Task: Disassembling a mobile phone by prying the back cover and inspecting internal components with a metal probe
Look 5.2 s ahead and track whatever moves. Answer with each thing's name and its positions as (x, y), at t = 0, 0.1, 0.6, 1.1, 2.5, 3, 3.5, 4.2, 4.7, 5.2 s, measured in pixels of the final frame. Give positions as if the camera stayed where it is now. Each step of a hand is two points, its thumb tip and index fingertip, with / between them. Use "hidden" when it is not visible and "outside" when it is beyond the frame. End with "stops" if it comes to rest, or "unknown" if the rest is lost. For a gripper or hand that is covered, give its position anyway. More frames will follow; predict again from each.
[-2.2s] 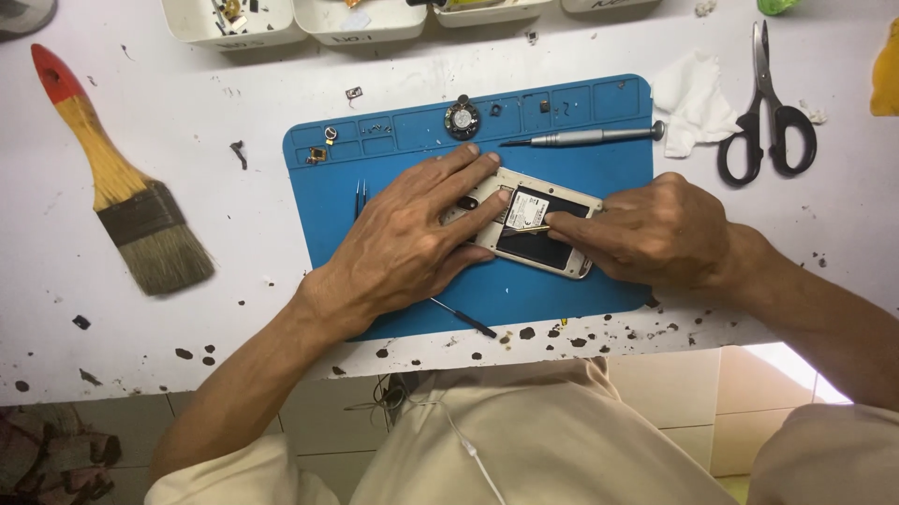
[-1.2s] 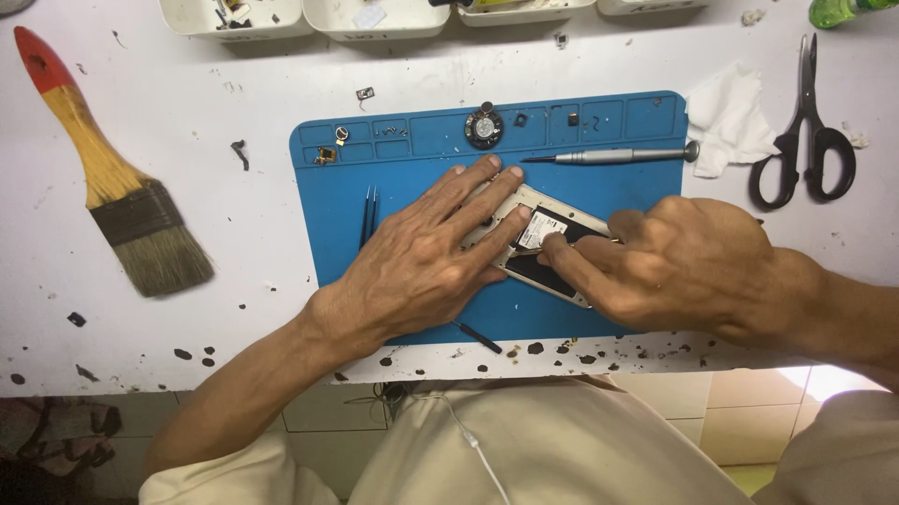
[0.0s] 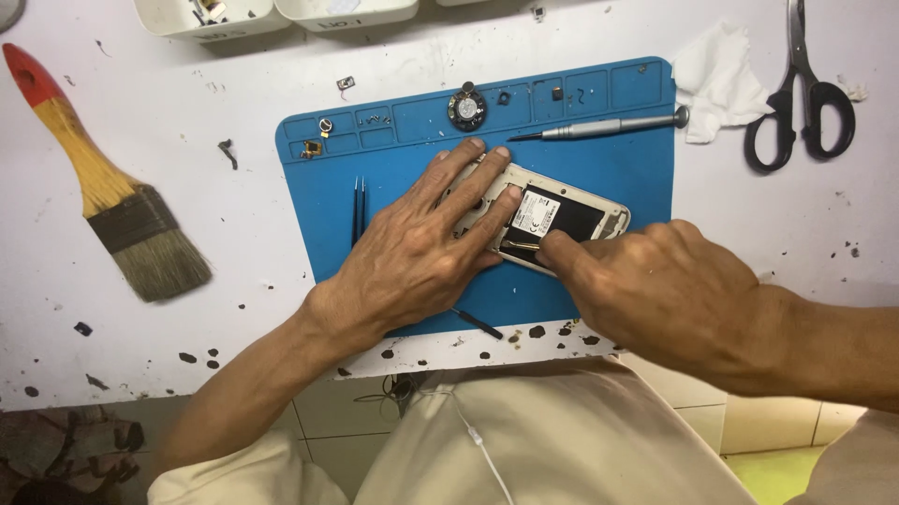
thin brass metal probe: (534, 247) (539, 242) (547, 239) (547, 235) (536, 249) (540, 235) (556, 235) (530, 231) (523, 233) (524, 243)
left hand: (509, 249)/(517, 191) (509, 247)/(517, 193) (502, 243)/(507, 221) (510, 232)/(518, 206) (506, 221)/(512, 214) (516, 227)/(516, 214) (505, 225)/(520, 216) (498, 228)/(523, 219) (518, 244)/(524, 197) (512, 240)/(528, 196)
right hand: (593, 261)/(576, 266) (558, 256)/(575, 256) (590, 240)/(553, 226) (568, 234)/(567, 227) (558, 254)/(573, 231) (581, 224)/(557, 218) (604, 220)/(564, 214) (580, 201)/(566, 203) (565, 202)/(549, 206) (569, 226)/(575, 235)

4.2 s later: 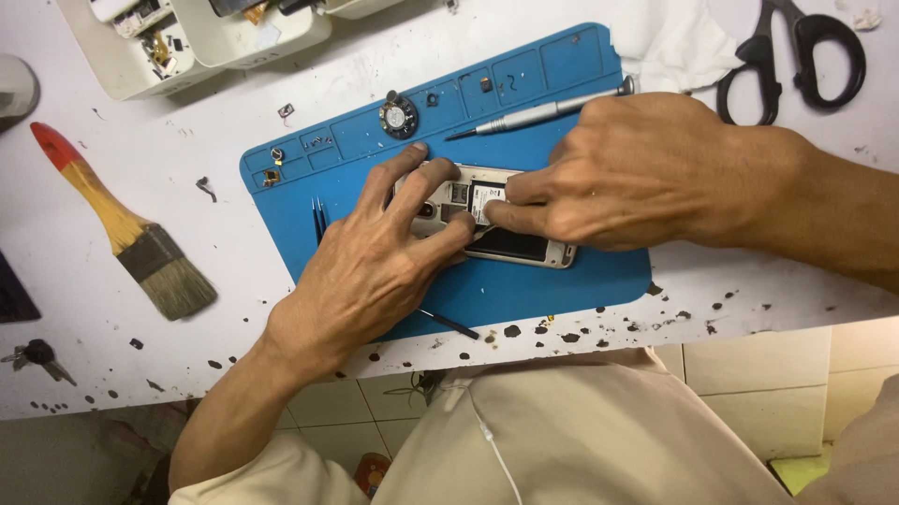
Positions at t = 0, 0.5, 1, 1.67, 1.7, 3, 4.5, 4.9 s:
opened gold smartphone: (487, 213) (480, 216) (484, 214) (482, 219) (481, 218) (457, 239) (442, 228) (436, 233)
thin brass metal probe: (487, 230) (478, 233) (474, 245) (483, 241) (484, 238) (530, 241) (497, 261) (469, 333)
left hand: (442, 233)/(462, 223) (465, 248)/(459, 200) (460, 244)/(460, 199) (463, 248)/(460, 204) (464, 249)/(460, 203) (428, 291)/(369, 138) (375, 210)/(373, 157) (364, 160)/(395, 118)
right hand: (539, 192)/(524, 196) (518, 196)/(504, 202) (517, 224)/(529, 232) (522, 218)/(495, 213) (523, 213)/(493, 211) (537, 213)/(482, 233) (430, 281)/(466, 231) outside/(479, 419)

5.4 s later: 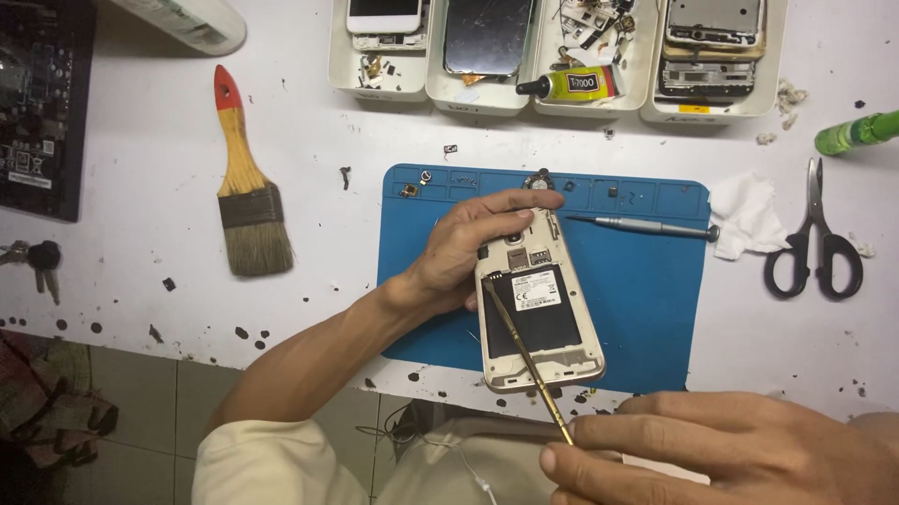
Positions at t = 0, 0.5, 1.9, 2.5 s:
opened gold smartphone: (535, 297) (544, 309) (543, 257) (549, 256)
thin brass metal probe: (545, 393) (564, 369) (563, 322) (589, 322)
left hand: (529, 215)/(560, 203) (551, 241)/(579, 244) (503, 270)/(519, 194) (547, 290)/(541, 270)
right hand: outside/(551, 458) (609, 441)/(565, 383) (590, 418)/(570, 369) (592, 350)/(598, 328)

